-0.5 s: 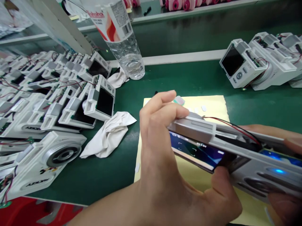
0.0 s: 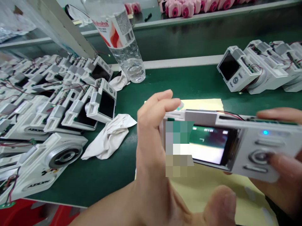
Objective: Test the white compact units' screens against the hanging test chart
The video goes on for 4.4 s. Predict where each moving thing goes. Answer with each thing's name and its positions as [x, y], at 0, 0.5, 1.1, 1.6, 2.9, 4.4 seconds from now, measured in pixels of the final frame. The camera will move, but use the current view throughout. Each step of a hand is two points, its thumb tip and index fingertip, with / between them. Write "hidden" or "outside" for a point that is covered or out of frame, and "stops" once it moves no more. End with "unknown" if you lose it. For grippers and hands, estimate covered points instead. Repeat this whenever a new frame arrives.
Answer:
white compact camera with flip screen: [229, 146] [236, 153] [219, 122] [218, 134] [206, 118] [205, 120]
right hand: [256, 157]/[261, 117] [274, 125]/[242, 106] [251, 121]/[240, 91] [235, 126]/[216, 100] [229, 124]/[224, 100] [226, 125]/[221, 102]

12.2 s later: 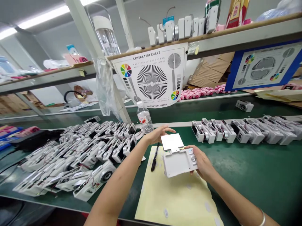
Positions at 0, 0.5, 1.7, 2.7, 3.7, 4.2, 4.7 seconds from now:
white compact camera with flip screen: [179, 161] [183, 156] [183, 159] [180, 156] [211, 167] [230, 202] [165, 163]
left hand: [172, 127]/[176, 134] [175, 177]/[173, 145] [172, 171]/[171, 149] [173, 173]/[173, 146] [167, 156]/[160, 135] [161, 146]/[159, 136] [150, 135]/[156, 135]
right hand: [192, 146]/[184, 150] [198, 147]/[192, 148] [198, 150]/[192, 149] [193, 146]/[188, 148] [196, 146]/[191, 146] [196, 164]/[176, 164] [172, 154]/[170, 153]

